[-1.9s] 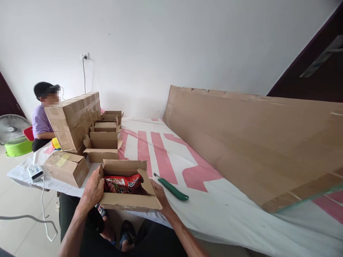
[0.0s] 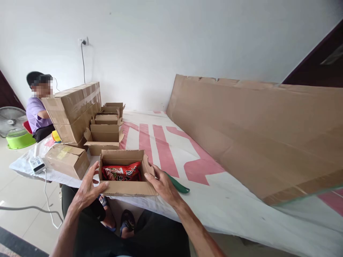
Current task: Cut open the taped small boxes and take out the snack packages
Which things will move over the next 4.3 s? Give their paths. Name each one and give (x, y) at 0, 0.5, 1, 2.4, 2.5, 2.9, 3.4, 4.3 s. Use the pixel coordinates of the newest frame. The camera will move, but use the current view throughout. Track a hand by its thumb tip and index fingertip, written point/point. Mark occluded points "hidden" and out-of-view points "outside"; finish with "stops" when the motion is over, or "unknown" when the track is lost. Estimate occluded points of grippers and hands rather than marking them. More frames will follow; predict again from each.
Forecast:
red snack package: (122, 172) (122, 172) (122, 172) (115, 173) (115, 173) (116, 177) (121, 158) (123, 152)
left hand: (107, 181)/(99, 161) (108, 186)/(100, 165) (103, 182)/(98, 166) (108, 180)/(105, 161) (108, 181)/(105, 163) (108, 183)/(102, 164) (108, 180)/(101, 159) (98, 163)/(99, 155)
right hand: (145, 172)/(143, 161) (144, 175)/(143, 162) (144, 176)/(141, 166) (126, 178)/(125, 172) (127, 179)/(126, 173) (129, 178)/(128, 177) (133, 158)/(135, 161) (133, 153)/(137, 155)

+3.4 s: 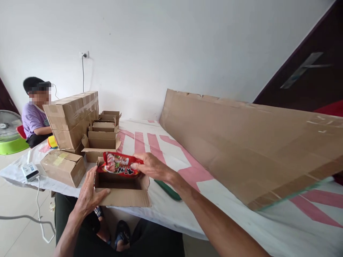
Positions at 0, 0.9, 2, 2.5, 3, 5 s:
red snack package: (120, 164) (122, 158) (109, 160) (109, 158) (109, 153) (107, 151)
left hand: (106, 187)/(99, 166) (97, 169)/(98, 161) (101, 168)/(98, 165) (103, 166)/(99, 164) stops
right hand: (131, 165)/(133, 168) (132, 160)/(135, 162) (119, 143)/(123, 144) (124, 136)/(120, 137) unknown

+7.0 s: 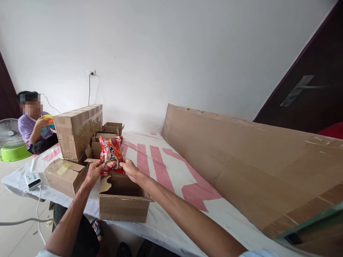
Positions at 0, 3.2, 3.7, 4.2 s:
small empty cardboard box: (94, 151) (105, 152) (108, 146) (109, 142)

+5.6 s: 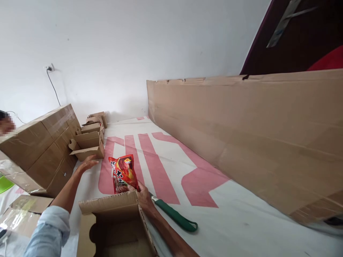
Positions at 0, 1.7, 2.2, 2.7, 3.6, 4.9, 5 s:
small open cardboard box: (115, 228) (115, 228) (115, 228) (115, 228) (115, 221) (86, 164) (86, 163)
red snack package: (124, 174) (91, 158) (88, 157) (87, 158) (87, 161) hidden hidden
left hand: (101, 161)/(97, 156) (83, 154)/(81, 154) (84, 157)/(79, 155) (82, 159)/(76, 158) (98, 197)/(99, 194) (81, 171)/(84, 168) (83, 170)/(83, 166)

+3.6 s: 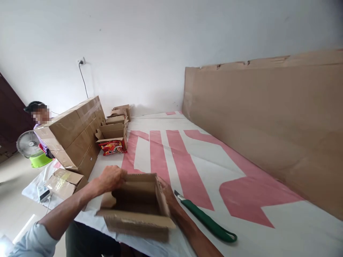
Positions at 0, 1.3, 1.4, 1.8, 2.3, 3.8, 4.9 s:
small open cardboard box: (137, 203) (110, 150) (109, 150) (109, 151) (106, 156) stops
green utility knife: (206, 219) (206, 219) (206, 219) (206, 219) (206, 219) (195, 210) (151, 202)
small box with yellowish tape: (65, 184) (65, 184) (65, 184) (65, 184) (65, 195) (98, 215) (111, 215)
left hand: (121, 180)/(122, 178) (104, 156)/(107, 153) (107, 155)/(107, 152) (105, 159)/(107, 153) (85, 165)/(91, 161) (87, 196)/(88, 190) (92, 200)/(93, 197)
right hand: (150, 179)/(147, 176) (148, 176)/(147, 174) (148, 176)/(147, 173) (148, 179)/(148, 176) (150, 187)/(150, 184) (194, 217)/(198, 219) (148, 210)/(147, 202)

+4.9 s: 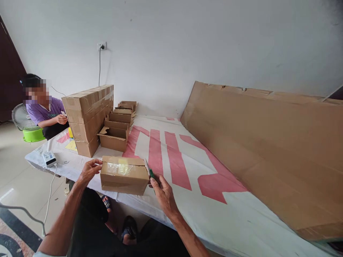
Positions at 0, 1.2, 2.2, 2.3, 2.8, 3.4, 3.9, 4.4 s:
green utility knife: (152, 174) (126, 164) (124, 161) (123, 162) (121, 161) (119, 160) (129, 162) (174, 150)
left hand: (104, 166)/(102, 165) (108, 171)/(109, 166) (108, 171)/(109, 166) (108, 171)/(109, 166) (107, 171)/(109, 166) (108, 171)/(109, 167) (108, 170)/(108, 165) (110, 167)/(111, 163)
right hand: (151, 177)/(148, 175) (127, 165)/(122, 165) (125, 161)/(124, 166) (125, 162)/(123, 166) (124, 161)/(124, 167) (121, 159)/(125, 167) (130, 162)/(136, 167) (175, 156)/(172, 159)

